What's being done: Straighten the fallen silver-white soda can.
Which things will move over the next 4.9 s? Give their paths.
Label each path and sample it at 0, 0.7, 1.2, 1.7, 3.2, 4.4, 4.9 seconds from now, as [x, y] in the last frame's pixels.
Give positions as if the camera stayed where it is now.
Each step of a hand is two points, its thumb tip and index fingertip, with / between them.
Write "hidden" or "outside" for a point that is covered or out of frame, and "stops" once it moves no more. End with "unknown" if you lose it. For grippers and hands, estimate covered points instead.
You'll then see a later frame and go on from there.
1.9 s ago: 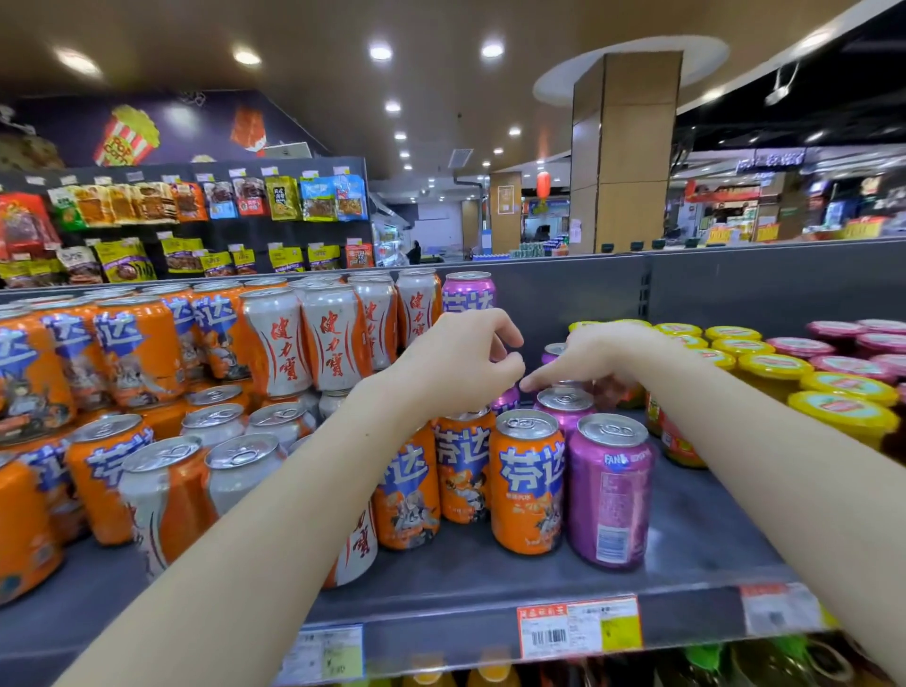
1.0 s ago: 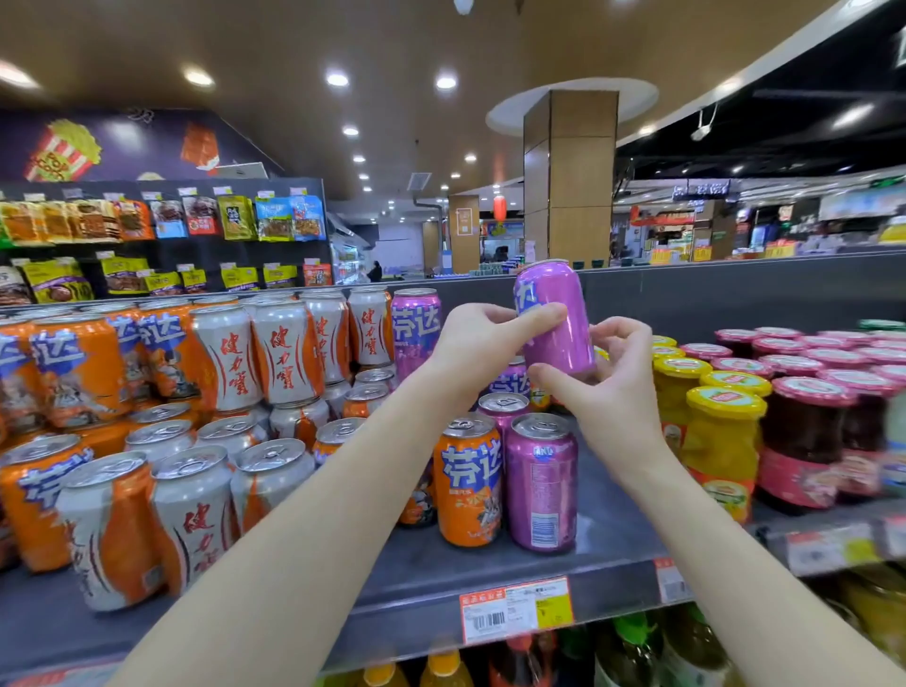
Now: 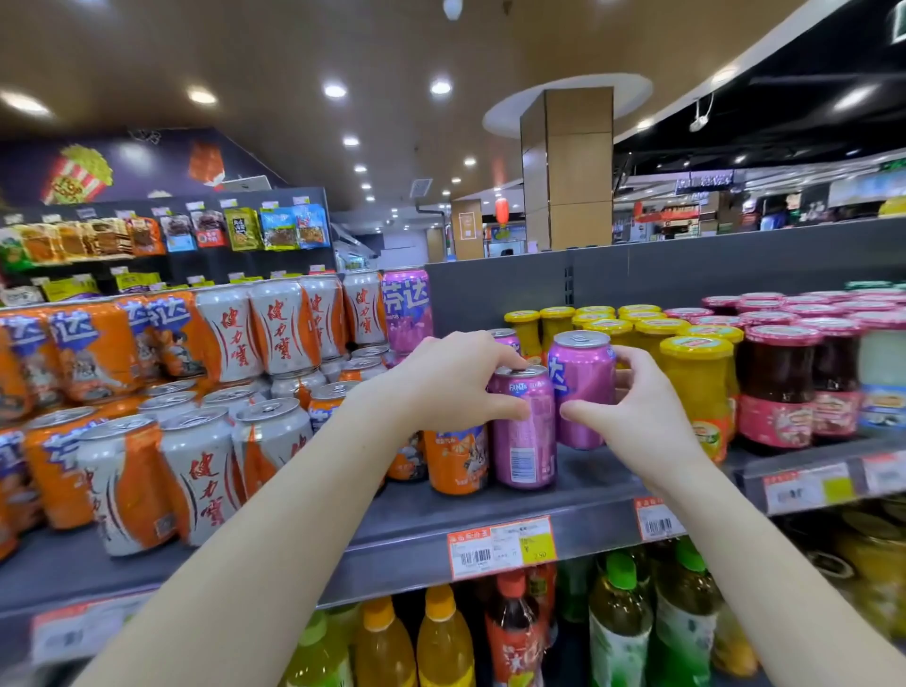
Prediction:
purple Fanta can: [582, 388] [575, 407] [533, 408] [506, 364] stops
purple Fanta can: [522, 426] [514, 410] [494, 392] [488, 353] stops
orange Fanta can: [456, 446] [456, 446] [456, 446] [456, 446] [505, 434] [572, 414] [561, 417]
orange Fanta can: [406, 453] [406, 453] [406, 453] [406, 453] [406, 453] [508, 425] [507, 426]
orange Fanta can: [333, 404] [333, 404] [333, 404] [333, 404] [364, 458] [446, 431] [446, 429]
left hand: [534, 405]/[528, 359] [520, 391]/[524, 346] [488, 337]/[489, 315] [358, 382]/[361, 360] [365, 430]/[381, 380] [447, 410]/[432, 353] [197, 402]/[195, 383]
right hand: [558, 406]/[595, 345] [552, 423]/[589, 376] [516, 425]/[545, 369] [497, 408]/[515, 375] [399, 401]/[438, 388] [544, 396]/[593, 350] [332, 439]/[360, 386]

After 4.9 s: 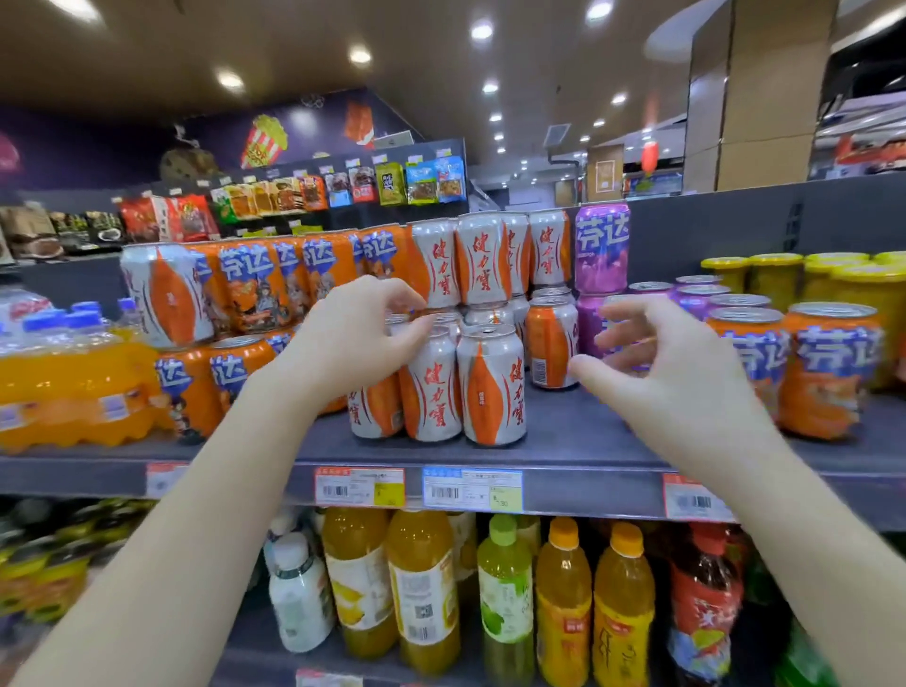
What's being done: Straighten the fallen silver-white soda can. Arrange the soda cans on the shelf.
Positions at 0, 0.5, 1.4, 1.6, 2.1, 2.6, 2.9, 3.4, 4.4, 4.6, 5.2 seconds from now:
silver-white and orange soda can: [375, 390] [368, 381] [357, 383] [358, 383] [416, 386] [437, 385] [448, 384] [454, 383] [425, 382] [429, 393] [429, 393]
silver-white and orange soda can: [430, 384] [430, 384] [418, 384] [422, 386] [557, 366] [552, 357] [551, 356] [535, 337] stops
silver-white and orange soda can: [493, 385] [500, 379] [457, 348] stops
silver-white and orange soda can: hidden hidden hidden hidden [381, 343] [381, 343] [381, 343] [381, 343] [374, 353] [359, 323] [469, 282]
left hand: [433, 317]/[424, 303] [394, 391]/[356, 332] [387, 391]/[357, 331] [387, 390]/[360, 328] [441, 392]/[414, 327] [462, 392]/[429, 323] [477, 390]/[444, 324] [425, 362]/[416, 323] [388, 341]/[380, 298] [376, 313]/[363, 262] [485, 283]/[455, 201]
right hand: [568, 360]/[593, 312] [488, 394]/[523, 353] [408, 402]/[448, 363] [400, 406]/[449, 360] [528, 387]/[590, 360] [532, 383]/[587, 350] [535, 390]/[582, 359] [469, 389]/[490, 358] [415, 408]/[459, 359] [429, 357]/[466, 312] [441, 319]/[472, 274]

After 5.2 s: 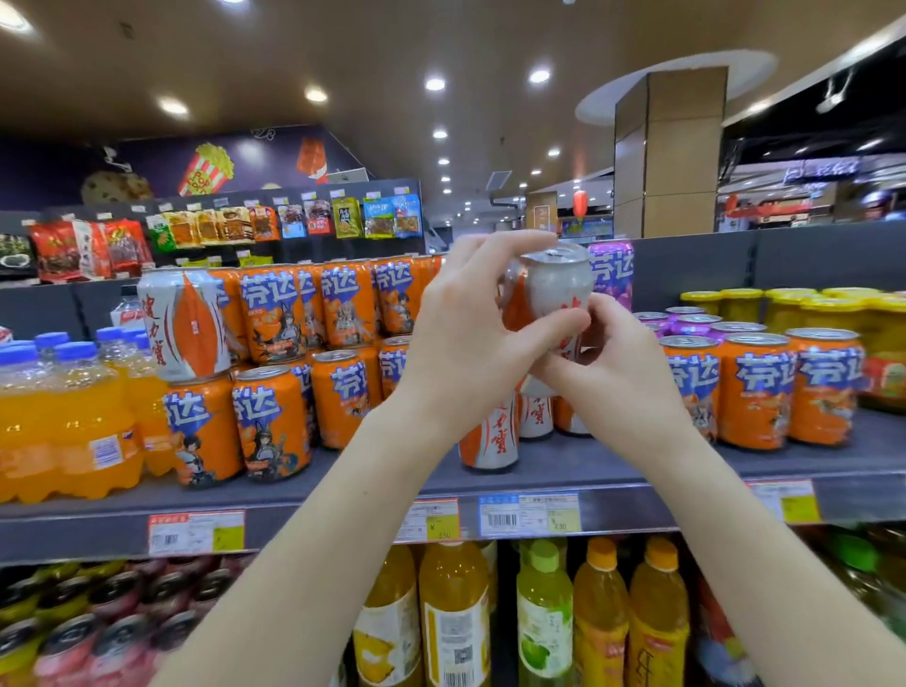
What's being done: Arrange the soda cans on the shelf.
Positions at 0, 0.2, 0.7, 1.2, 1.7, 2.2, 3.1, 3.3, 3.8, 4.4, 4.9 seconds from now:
silver-white and orange soda can: [490, 425] [490, 425] [482, 408] [481, 406] [481, 414] [481, 414] [481, 414] [481, 414] [481, 414] [485, 402] [479, 409]
silver-white and orange soda can: [558, 309] [579, 375] [542, 406] stops
silver-white and orange soda can: [184, 324] [184, 324] [184, 324] [184, 324] [184, 324] [189, 322] [336, 270] [471, 307] [631, 336] [609, 397] [604, 405]
left hand: [578, 309]/[545, 235] [539, 366]/[507, 301] [494, 391]/[485, 345] [505, 407]/[459, 342] [430, 366]/[407, 331] [213, 339]/[116, 322] [382, 302]/[305, 275] [514, 341]/[441, 309] [666, 378]/[593, 330] [540, 382]/[502, 347] [500, 393]/[448, 353]
right hand: [522, 344]/[544, 302] [545, 397]/[580, 350] [516, 424]/[547, 384] [534, 417]/[552, 373] [524, 417]/[552, 370] unknown

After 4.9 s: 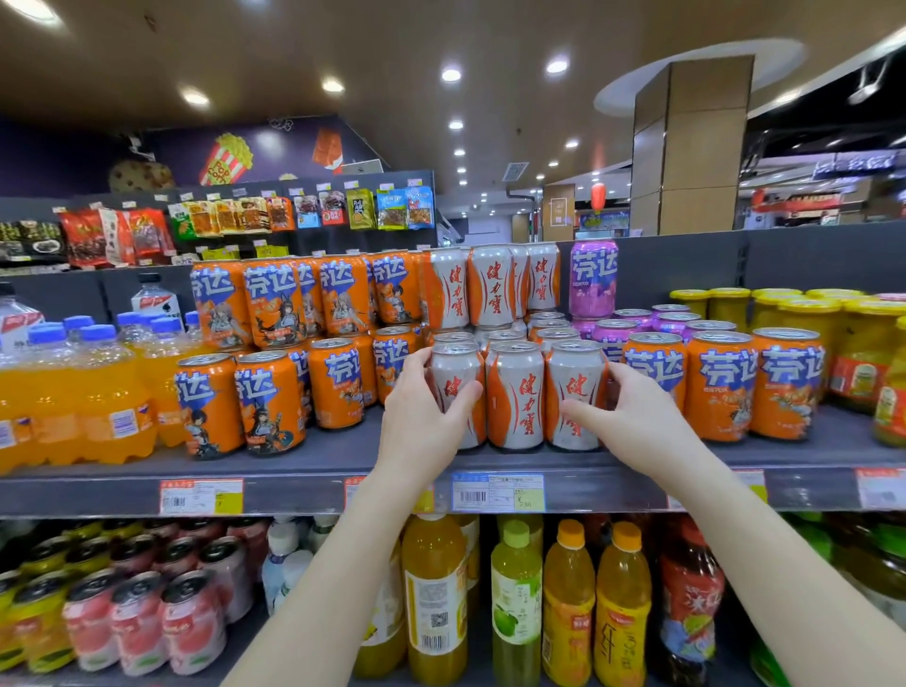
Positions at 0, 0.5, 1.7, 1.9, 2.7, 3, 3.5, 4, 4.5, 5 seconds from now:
orange Fanta can: [784, 384] [784, 384] hidden hidden [779, 380] [825, 346] [693, 360] [384, 379] [367, 389] [384, 378]
orange Fanta can: [654, 378] [654, 378] [654, 378] [654, 378] [658, 374] [662, 366] [594, 347] [303, 389] [280, 396] [271, 397]
left hand: [476, 381]/[432, 343] [470, 384]/[435, 340] [348, 385]/[342, 368] [430, 387]/[423, 366] [690, 389]/[608, 338] [691, 380]/[619, 331] [633, 361]/[548, 295] [332, 401]/[261, 351] [306, 413]/[244, 360] [297, 415]/[232, 361]
right hand: [561, 399]/[581, 363] [560, 399]/[573, 358] [537, 339]/[544, 302] [678, 334]/[686, 305] [754, 398]/[790, 367] [797, 369]/[837, 334] [666, 387]/[696, 348] [346, 419]/[388, 370] [337, 407]/[381, 382] [365, 402]/[392, 387]

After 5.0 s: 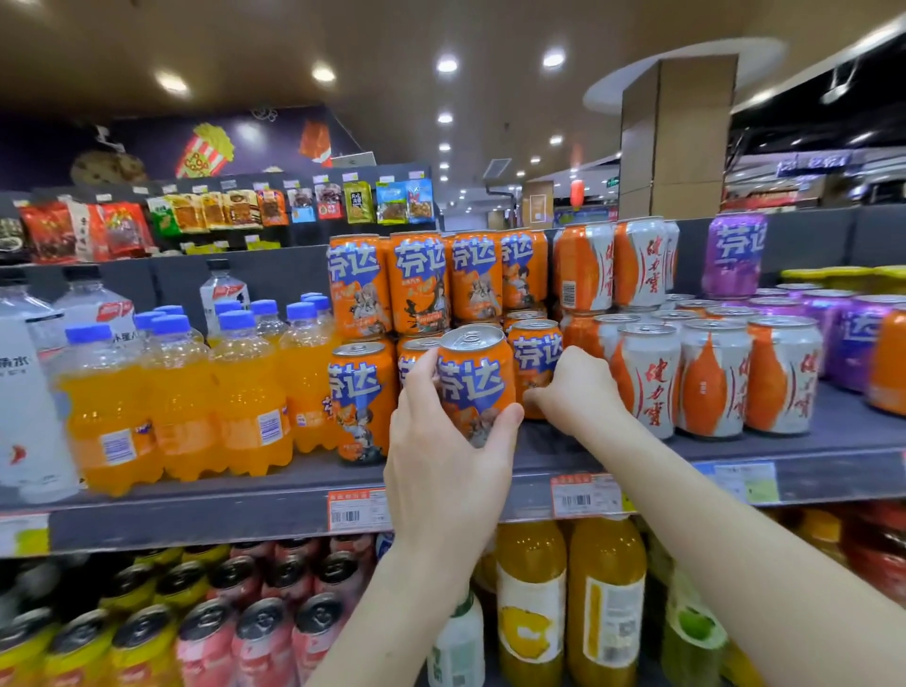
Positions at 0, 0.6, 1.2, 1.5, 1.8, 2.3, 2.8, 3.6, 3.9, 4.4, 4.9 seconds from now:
orange Fanta can: [890, 361] [890, 361] [890, 361] [890, 361] outside [775, 340] [556, 372] [554, 384] [553, 382] [534, 374] [552, 378]
orange Fanta can: [476, 387] [505, 382] [492, 391] stops
left hand: [519, 406]/[437, 345] [535, 395]/[465, 330] [564, 411]/[543, 378] [742, 407]/[716, 373] [856, 416]/[830, 377] [800, 407]/[746, 372] [477, 440]/[447, 408] [380, 408]/[322, 373] [379, 407]/[313, 367] [375, 374]/[368, 342] [452, 372]/[443, 337]
right hand: [522, 392]/[547, 375] [510, 380]/[517, 356] [560, 382]/[554, 354] outside [882, 376]/outside [777, 413]/[778, 388] [534, 395]/[562, 355] [538, 413]/[573, 383] [533, 385]/[577, 320] [496, 394]/[496, 341] [689, 342]/[701, 309]

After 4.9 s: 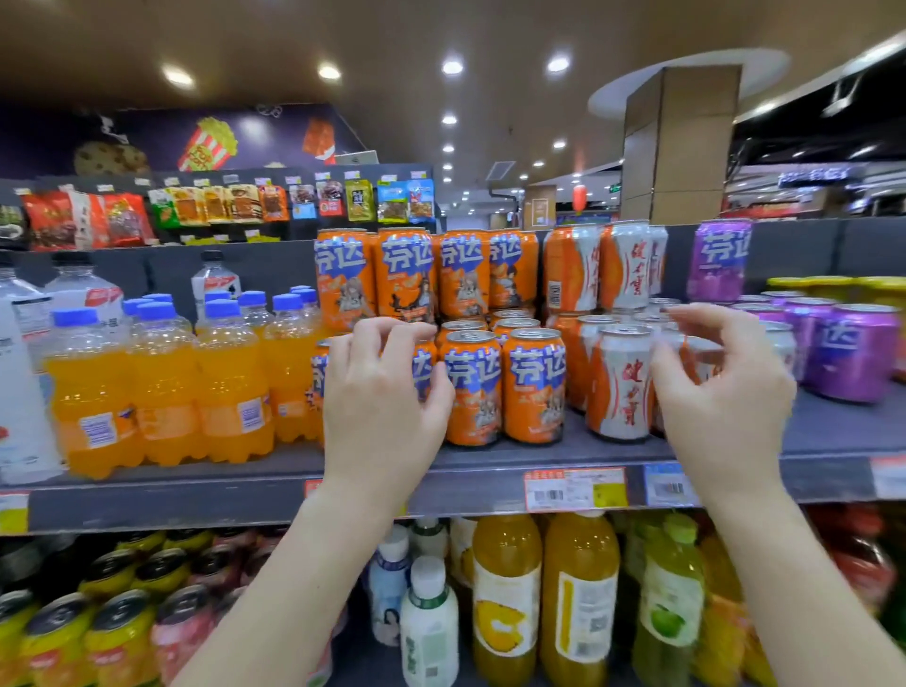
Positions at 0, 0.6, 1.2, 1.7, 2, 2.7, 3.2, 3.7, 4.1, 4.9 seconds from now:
purple Fanta can: [854, 353] [854, 353] [854, 353] [860, 351] [849, 353] [866, 370] [852, 374] stops
purple Fanta can: [804, 334] [804, 334] [804, 334] [804, 334] [804, 334] [804, 334] [804, 334] [804, 334] [818, 335] outside
purple Fanta can: [765, 332] [765, 332] [765, 332] [765, 332] [779, 352] [773, 360] [811, 375] [816, 373] stops
silver-white and orange soda can: [689, 376] [689, 376] [716, 378] [797, 360] stops
silver-white and orange soda can: [764, 347] [751, 378] [759, 376] [794, 385] stops
left hand: [431, 365]/[423, 331] [695, 337]/[662, 301] [718, 345]/[709, 318] [867, 328]/[840, 300] [828, 316]/[807, 290] [834, 328]/[797, 293] [880, 339]/[831, 319] [884, 326]/[817, 308] [850, 284]/[806, 293] [900, 340]/[870, 316]
right hand: [662, 342]/[674, 310] [755, 393]/[755, 351] [756, 391]/[754, 345] [863, 361]/[884, 326] [843, 377]/[850, 340] [895, 394]/[852, 352] [884, 391]/[847, 351] [886, 330]/[868, 315] [807, 333]/[817, 315] outside

